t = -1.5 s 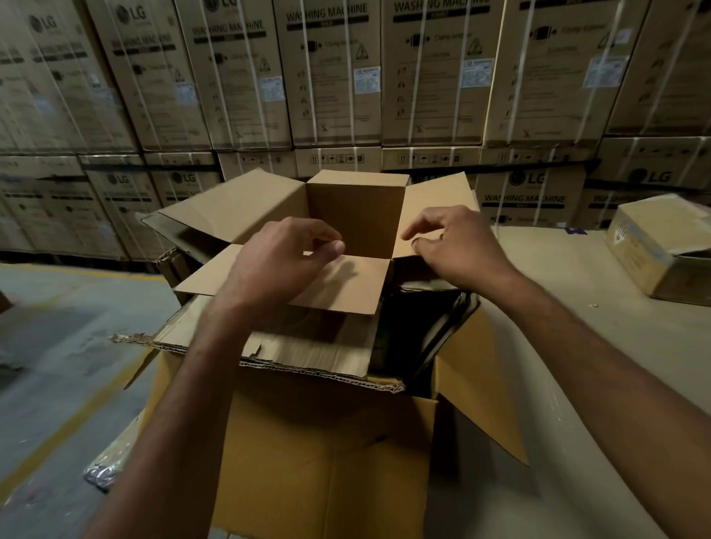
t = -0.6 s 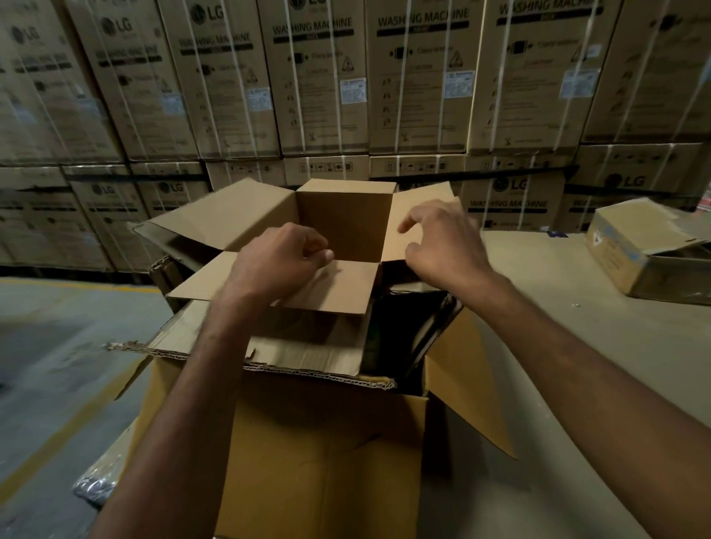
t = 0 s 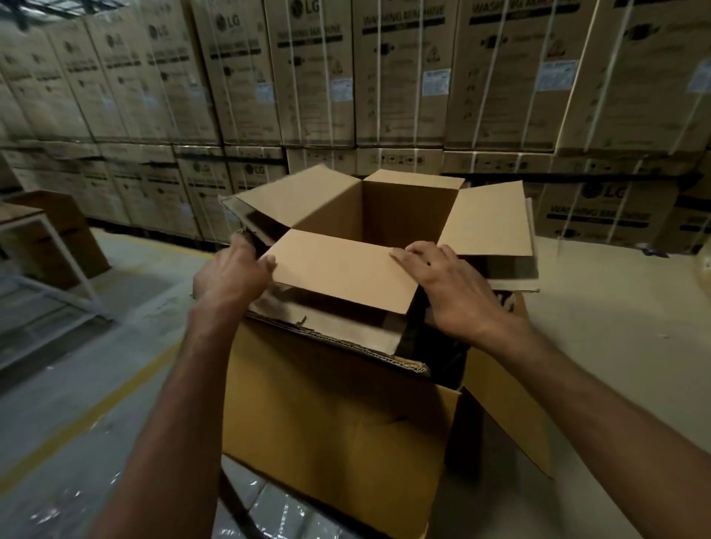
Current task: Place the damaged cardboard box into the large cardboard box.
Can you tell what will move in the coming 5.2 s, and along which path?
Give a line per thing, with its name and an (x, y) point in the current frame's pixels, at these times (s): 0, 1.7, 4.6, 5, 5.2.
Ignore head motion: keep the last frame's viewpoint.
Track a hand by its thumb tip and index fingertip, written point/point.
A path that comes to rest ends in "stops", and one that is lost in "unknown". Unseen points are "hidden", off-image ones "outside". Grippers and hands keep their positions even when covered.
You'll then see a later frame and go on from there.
open cardboard box nested in a green carton: (372, 244) (401, 248) hidden (580, 319) (563, 314)
left hand: (270, 253)/(249, 253) (300, 229)/(297, 249) unknown
right hand: (424, 303)/(399, 243) (402, 258)/(410, 271) unknown

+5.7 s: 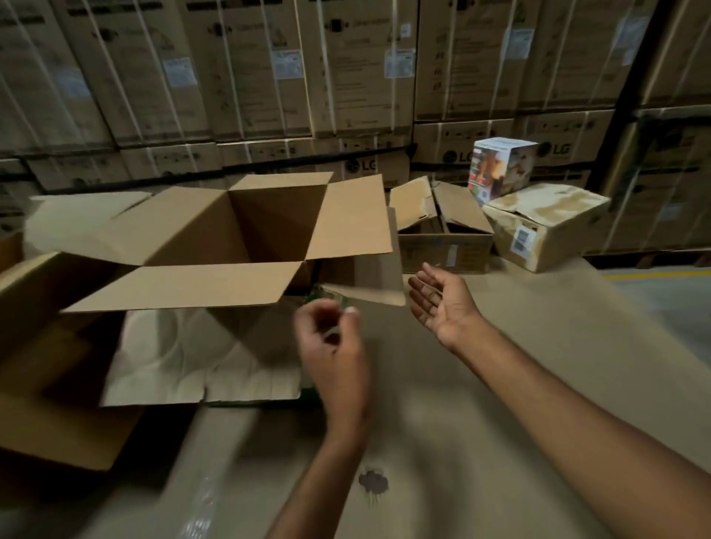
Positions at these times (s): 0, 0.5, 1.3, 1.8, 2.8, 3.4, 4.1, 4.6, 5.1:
damaged cardboard box with torn flaps: (441, 228) (441, 228) (439, 228) (451, 253) (534, 391) outside outside outside outside
left hand: (345, 312)/(333, 303) (452, 271)/(449, 265) (415, 224)/(393, 233) (423, 250)/(398, 256) (513, 427)/(451, 382) (543, 485)/(379, 278) unknown
right hand: (419, 266)/(411, 274) (473, 261)/(470, 263) (470, 225)/(479, 235) (494, 253)/(501, 255) (622, 447)/(634, 421) unknown

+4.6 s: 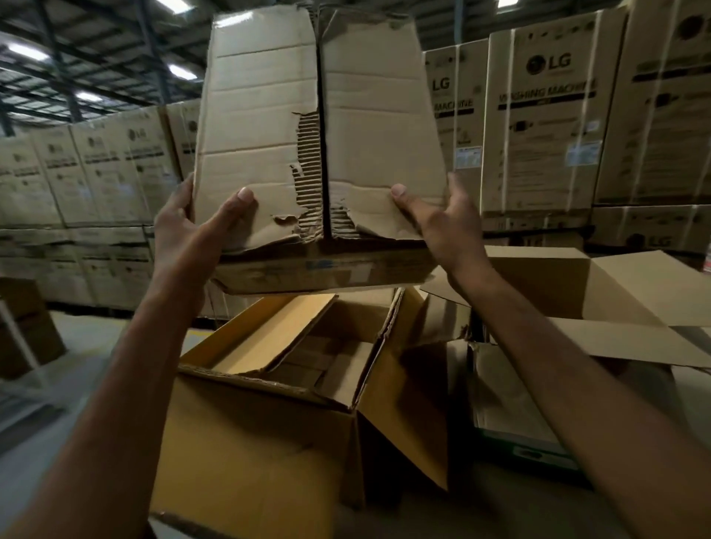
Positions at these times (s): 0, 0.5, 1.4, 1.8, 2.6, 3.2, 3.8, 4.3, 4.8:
damaged cardboard box with torn flaps: (320, 156) (323, 233) (364, 306) (355, 308) (360, 311) (362, 312) (350, 297) (286, 285) (276, 316)
left hand: (249, 192)/(221, 174) (272, 228)/(267, 222) (300, 318)/(305, 333) (303, 317)/(310, 341) (261, 348)/(271, 339) (307, 290)/(316, 330) (294, 274)/(290, 287) unknown
right hand: (395, 185)/(419, 177) (366, 222)/(400, 222) (389, 260)/(423, 252) (386, 258)/(417, 254) (380, 260)/(409, 256) (380, 258)/(408, 256) (373, 247)/(397, 249) (314, 235)/(329, 241) (304, 291)/(326, 298)

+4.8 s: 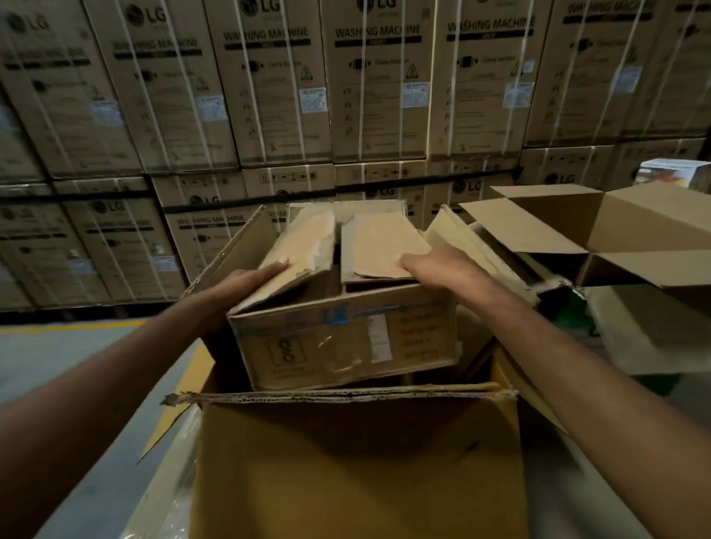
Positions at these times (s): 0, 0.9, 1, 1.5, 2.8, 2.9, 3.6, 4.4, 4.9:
damaged cardboard box with torn flaps: (344, 295) (354, 320) (352, 320) (333, 323) (354, 318) (355, 318) (340, 317) (342, 339) (346, 324)
left hand: (285, 264)/(280, 287) (342, 339)/(348, 317) (341, 338)/(349, 323) (271, 271)/(274, 265) (347, 328)/(346, 309) (350, 331)/(350, 308) (307, 334)/(300, 350) (301, 335)/(307, 300) (286, 264)/(290, 242)
right hand: (400, 256)/(419, 262) (386, 339)/(378, 328) (367, 342)/(357, 332) (293, 323)/(267, 280) (434, 311)/(415, 304) (424, 311)/(405, 300) (411, 343)/(409, 352) (363, 328)/(348, 290) (371, 270)/(365, 239)

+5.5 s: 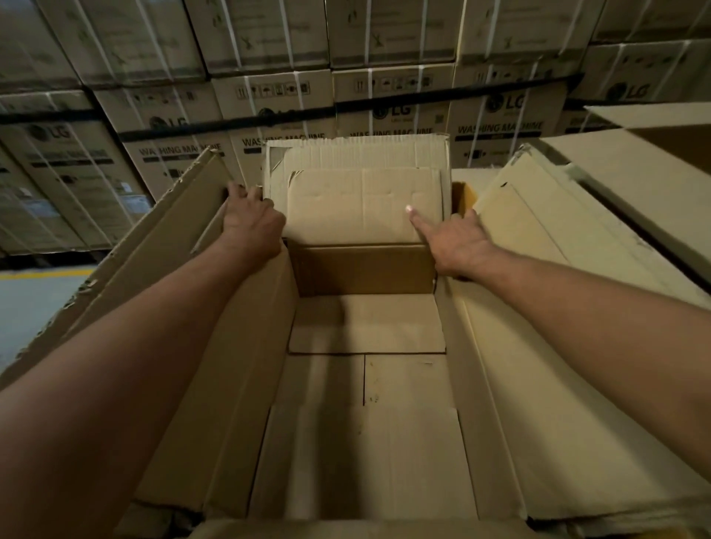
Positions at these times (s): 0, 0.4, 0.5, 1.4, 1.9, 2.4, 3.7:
open cardboard box nested in a green carton: (661, 178) (661, 178) (661, 178) (661, 178) (661, 178) (661, 178) outside
damaged cardboard box with torn flaps: (364, 345) (364, 339) (365, 344) (368, 349) (369, 362) (370, 369) (394, 359)
left hand: (280, 243)/(267, 226) (299, 270)/(296, 245) (311, 279)/(311, 249) (233, 359)/(234, 289) (273, 373)/(285, 304) (283, 379)/(293, 312) outside
right hand: (438, 258)/(412, 203) (433, 264)/(418, 219) (435, 263)/(428, 234) (487, 364)/(487, 313) (436, 384)/(427, 337) (439, 382)/(437, 340) outside

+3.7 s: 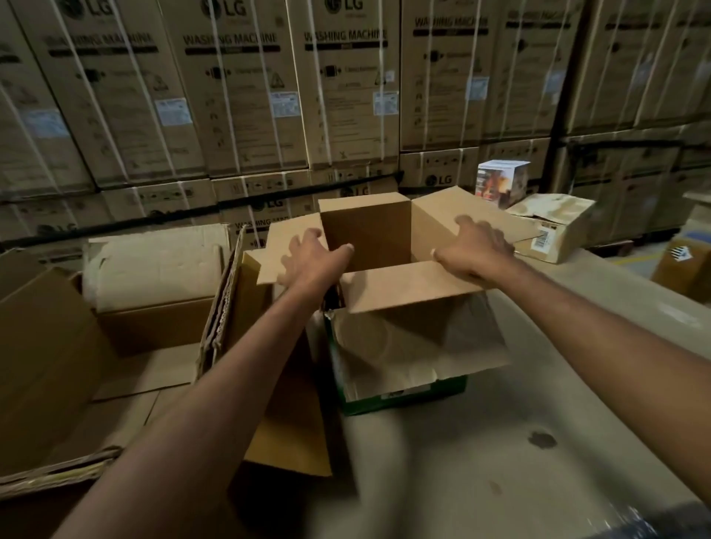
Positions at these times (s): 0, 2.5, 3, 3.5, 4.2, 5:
open cardboard box nested in a green carton: (398, 295) hidden outside outside (14, 358) (40, 348)

